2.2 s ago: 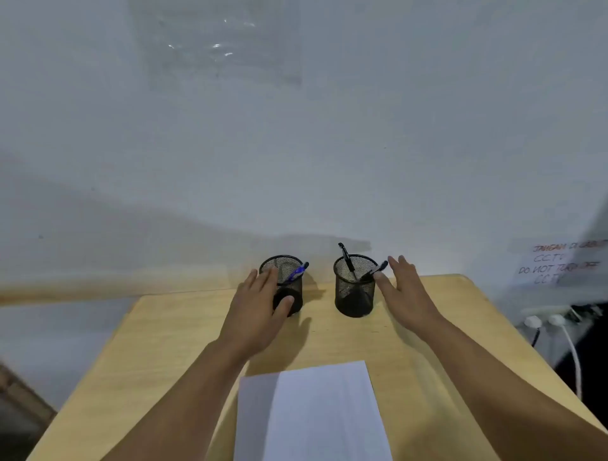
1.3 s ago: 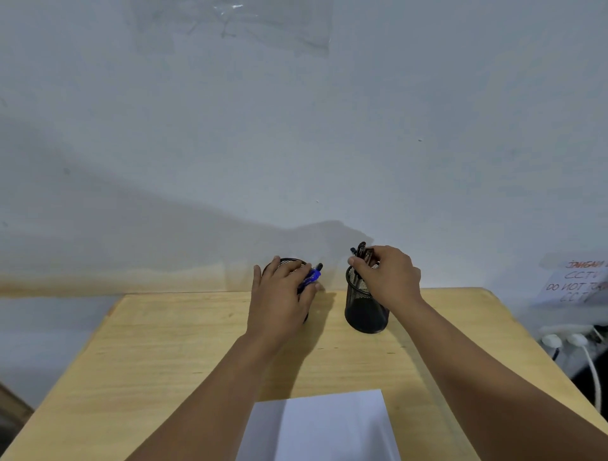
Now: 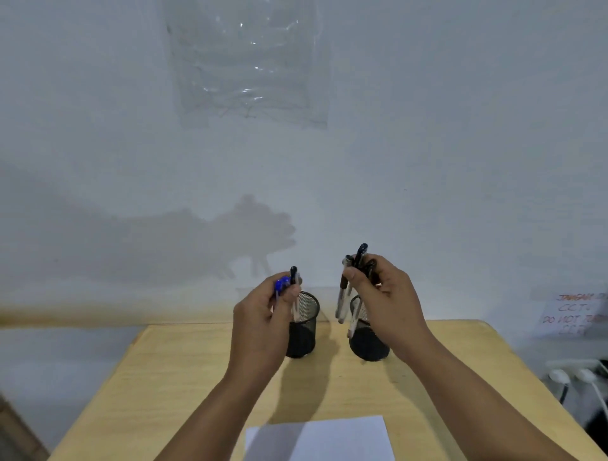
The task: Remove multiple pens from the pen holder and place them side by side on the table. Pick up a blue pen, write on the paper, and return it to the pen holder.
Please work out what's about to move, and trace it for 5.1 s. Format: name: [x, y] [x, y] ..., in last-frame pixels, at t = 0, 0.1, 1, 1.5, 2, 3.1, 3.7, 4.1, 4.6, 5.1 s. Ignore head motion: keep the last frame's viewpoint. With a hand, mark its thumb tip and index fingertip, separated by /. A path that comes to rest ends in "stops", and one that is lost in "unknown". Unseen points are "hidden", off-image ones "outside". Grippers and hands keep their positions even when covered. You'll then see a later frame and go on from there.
blue pen: [283, 290] [275, 321] outside outside outside outside outside [359, 445] [356, 449] [382, 448]
blue pen: hidden [269, 322] outside outside outside stops
bunch of black pens: [353, 288] [337, 312] outside outside outside stops
blue pen cap: hidden hidden [163, 454] [158, 431] [211, 418] outside outside [253, 426] [250, 403] hidden
left hand: [291, 285]/[300, 280] [280, 304]/[295, 303] [187, 453]/outside [178, 430]/[166, 454] [229, 425]/[229, 424] outside outside [252, 425]/[253, 418] [248, 406]/[254, 406] [267, 422]/[269, 405]
right hand: [348, 267]/[345, 266] [331, 286]/[324, 285] outside [195, 458]/[203, 448] outside outside outside [313, 450]/[316, 441] [316, 445]/[322, 439] [340, 441]/[346, 440]

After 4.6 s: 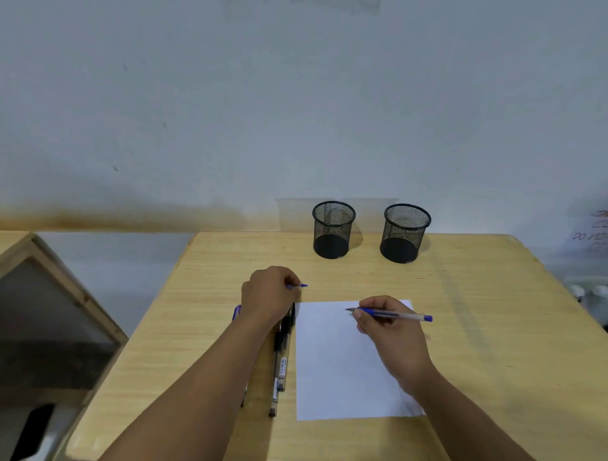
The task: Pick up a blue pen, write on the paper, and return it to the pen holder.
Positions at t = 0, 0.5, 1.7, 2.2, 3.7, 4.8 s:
blue pen: [389, 314] [411, 314] [391, 311] [383, 302] [362, 295] [365, 293]
left hand: [295, 288]/[300, 288] [314, 295]/[314, 285] [349, 373]/[342, 354] [347, 376]/[339, 357] [351, 375]/[340, 349] [350, 376]/[339, 348]
right hand: [355, 311]/[360, 307] [375, 309]/[380, 309] [359, 310]/[361, 302] [354, 303]/[358, 300] [336, 299]/[341, 300] [339, 300]/[345, 299]

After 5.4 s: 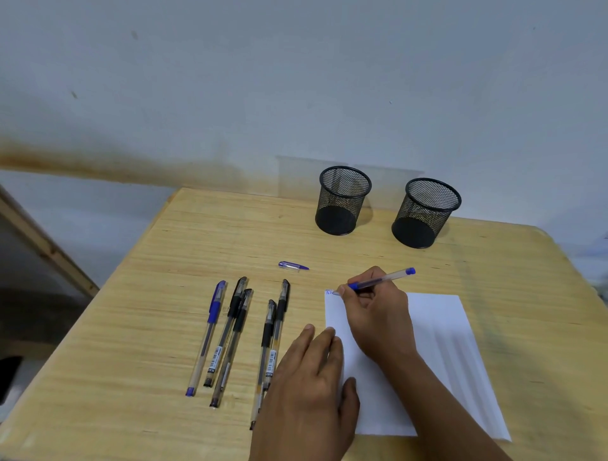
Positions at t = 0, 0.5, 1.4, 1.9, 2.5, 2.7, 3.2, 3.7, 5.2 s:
blue pen: [374, 281] [375, 280] [407, 274] [418, 290] [458, 335] [473, 337] [488, 326] [465, 324] [426, 317]
blue pen cap: [294, 266] [294, 266] [294, 266] [294, 266] [294, 266] [294, 266] [322, 263] [367, 330] [368, 335]
left hand: [349, 382]/[338, 343] [349, 381]/[338, 342] [349, 385]/[336, 347] [354, 371]/[347, 321] [279, 263]/[287, 244] [276, 263]/[289, 252] [311, 260]/[321, 264] [353, 327]/[370, 327] [360, 333]/[370, 340]
right hand: [342, 288]/[350, 288] [343, 287]/[351, 289] [373, 268]/[371, 271] [379, 283]/[379, 284] [414, 329]/[412, 326] [428, 332]/[426, 329] [438, 321]/[446, 311] [408, 327]/[415, 325] [391, 333]/[375, 320]

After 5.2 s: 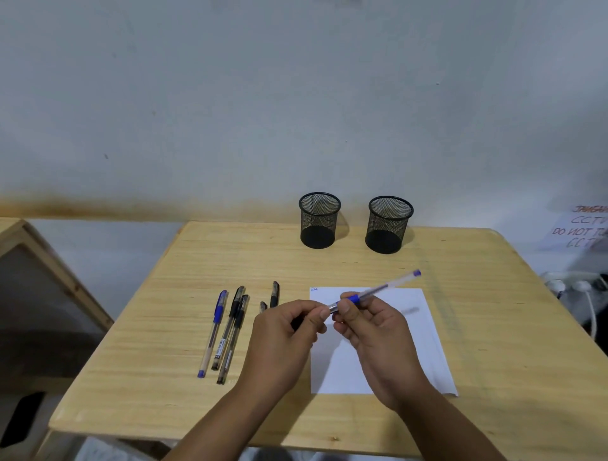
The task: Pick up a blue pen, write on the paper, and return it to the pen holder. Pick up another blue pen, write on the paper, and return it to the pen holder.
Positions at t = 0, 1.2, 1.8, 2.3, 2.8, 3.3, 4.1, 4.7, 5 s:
blue pen: [371, 292] [323, 214] stops
blue pen: [213, 334] [213, 334] [213, 334] [213, 334] [198, 340] [198, 338] [320, 327] [363, 318] [359, 316]
blue pen cap: [222, 298] [222, 298] [222, 298] [222, 298] [203, 304] [182, 318] [290, 315] [293, 293] [291, 289]
left hand: [324, 308]/[331, 312] [324, 222]/[305, 206] [281, 237]/[280, 223] [208, 290]/[231, 286] [203, 303]/[213, 300] [188, 321]/[193, 316] [293, 317]/[299, 314] [294, 287]/[292, 289] [299, 282]/[293, 278]
right hand: [343, 303]/[335, 298] [331, 203]/[331, 203] [318, 216]/[317, 208] [218, 322]/[229, 329] [198, 334]/[216, 332] [210, 334]/[212, 339] [294, 316]/[297, 320] [359, 302]/[356, 283] [351, 300]/[349, 291]

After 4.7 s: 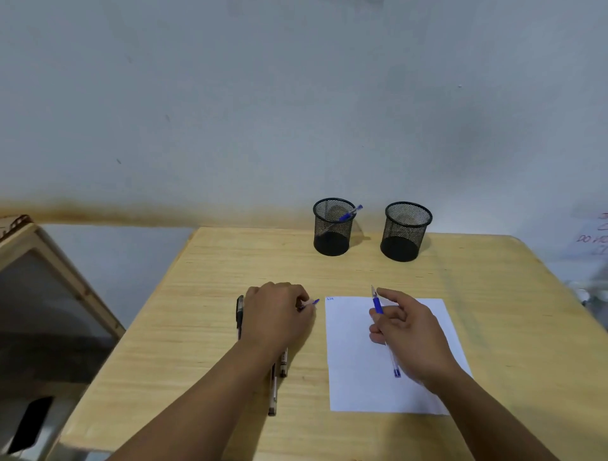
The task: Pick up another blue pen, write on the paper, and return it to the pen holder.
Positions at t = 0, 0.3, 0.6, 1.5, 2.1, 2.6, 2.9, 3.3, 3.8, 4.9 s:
blue pen: [385, 331] [380, 330] [382, 317] [376, 279] [377, 288] [372, 289] stops
left hand: [310, 297]/[307, 298] [315, 292]/[308, 287] [341, 336]/[331, 340] [325, 299]/[330, 291] [322, 296]/[327, 300] [324, 294]/[325, 298] [317, 293]/[324, 302] [315, 294]/[323, 299] [324, 292]/[320, 284] [327, 290]/[321, 283]
right hand: [378, 313]/[374, 293] [370, 311]/[367, 301] [377, 316]/[371, 292] [358, 290]/[355, 286] [355, 292]/[355, 287] [350, 293]/[351, 291] [350, 289]/[352, 286] [348, 295]/[349, 293] stops

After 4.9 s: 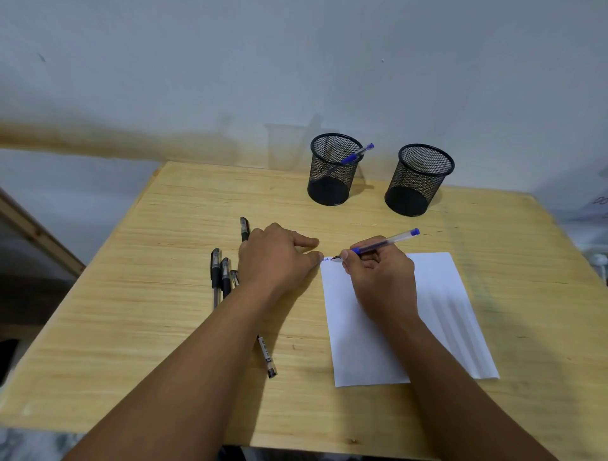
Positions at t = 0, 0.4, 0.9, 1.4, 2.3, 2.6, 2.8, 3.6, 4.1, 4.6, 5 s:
blue pen: [376, 245] [376, 245] [378, 245] [380, 244] [382, 243] [381, 244] [381, 245] [397, 238] [428, 250] [444, 251] [455, 262]
blue pen cap: hidden hidden hidden hidden hidden hidden hidden hidden hidden [319, 230] [352, 266]
left hand: [322, 246]/[315, 238] [323, 246]/[315, 236] [323, 245]/[315, 237] [323, 246]/[315, 237] [321, 246]/[314, 238] [321, 246]/[314, 238] [322, 246]/[313, 238] [318, 251]/[317, 256] [294, 225]/[290, 221] [324, 232]/[329, 226] [355, 273]/[362, 263]
right hand: [345, 249]/[352, 250] [346, 248]/[352, 251] [346, 250]/[355, 252] [349, 248]/[356, 251] [350, 250]/[358, 252] [350, 250]/[359, 253] [349, 251]/[357, 254] [364, 237]/[369, 239] [390, 246]/[395, 248] [399, 252]/[409, 242] [394, 269]/[406, 262]

